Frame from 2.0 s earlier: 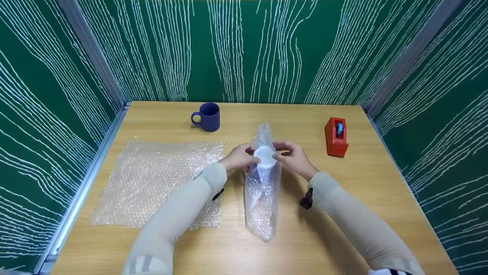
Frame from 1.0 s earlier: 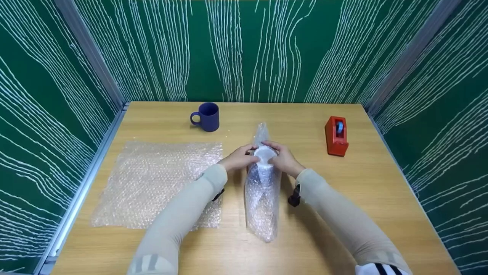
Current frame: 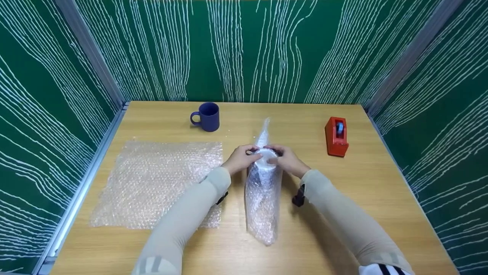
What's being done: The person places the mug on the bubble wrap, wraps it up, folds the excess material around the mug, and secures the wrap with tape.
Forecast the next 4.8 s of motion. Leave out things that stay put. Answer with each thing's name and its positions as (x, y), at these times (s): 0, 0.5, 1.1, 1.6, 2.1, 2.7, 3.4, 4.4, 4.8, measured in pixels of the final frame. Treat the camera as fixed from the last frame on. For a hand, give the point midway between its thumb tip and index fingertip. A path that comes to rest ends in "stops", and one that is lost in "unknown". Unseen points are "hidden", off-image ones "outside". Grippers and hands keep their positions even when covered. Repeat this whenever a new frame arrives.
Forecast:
right hand: (276, 153) (285, 143) (280, 142) (280, 141) (279, 145) (283, 151) (283, 152) (278, 146) (276, 144)

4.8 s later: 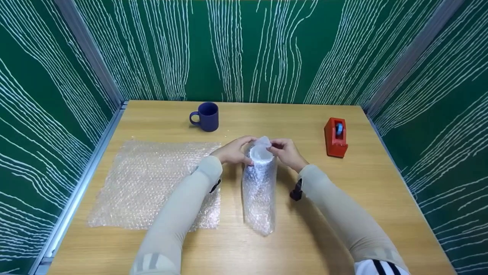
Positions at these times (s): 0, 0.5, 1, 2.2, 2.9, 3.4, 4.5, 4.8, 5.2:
right hand: (275, 144) (275, 146) (277, 150) (276, 150) (274, 153) (273, 156) stops

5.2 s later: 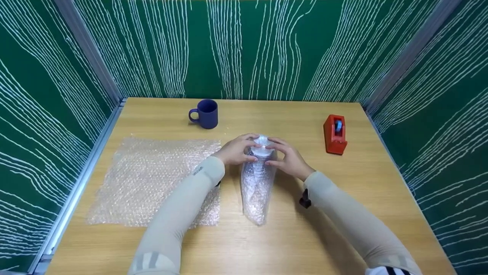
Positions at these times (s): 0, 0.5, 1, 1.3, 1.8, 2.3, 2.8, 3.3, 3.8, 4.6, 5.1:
white mug wrapped in bubble wrap: (258, 171) (259, 171) (259, 172) (258, 171) (258, 171) (259, 171) (258, 170) (258, 168) (259, 164) (261, 156) (262, 156)
right hand: (275, 154) (281, 161) (282, 172) (280, 180) (277, 193) (274, 197) (272, 197) (274, 189) (279, 179) (283, 162) (283, 156)

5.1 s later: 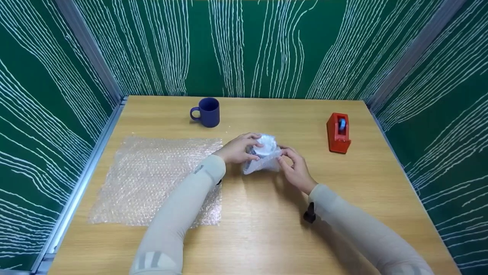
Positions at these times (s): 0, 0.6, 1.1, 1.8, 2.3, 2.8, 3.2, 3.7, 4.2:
left hand: (271, 152) (269, 145) (272, 154) (272, 145) (272, 138) (274, 140) (277, 144) (278, 148) (277, 150)
right hand: (286, 155) (289, 151) (288, 150) (287, 148) (287, 144) (283, 141) (284, 142) (283, 145) (282, 149)

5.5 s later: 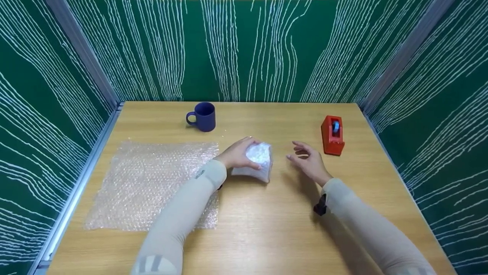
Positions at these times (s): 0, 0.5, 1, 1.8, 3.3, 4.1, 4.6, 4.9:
right hand: (300, 147) (315, 140) (330, 133) (344, 133) (346, 135) (348, 132) (351, 136) (354, 138)

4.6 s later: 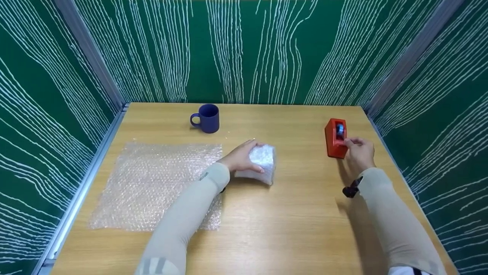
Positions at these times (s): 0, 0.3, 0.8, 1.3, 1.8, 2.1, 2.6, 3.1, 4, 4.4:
right hand: (355, 139) (358, 141) (359, 147) (355, 155) (358, 157) (355, 156) (351, 149) stops

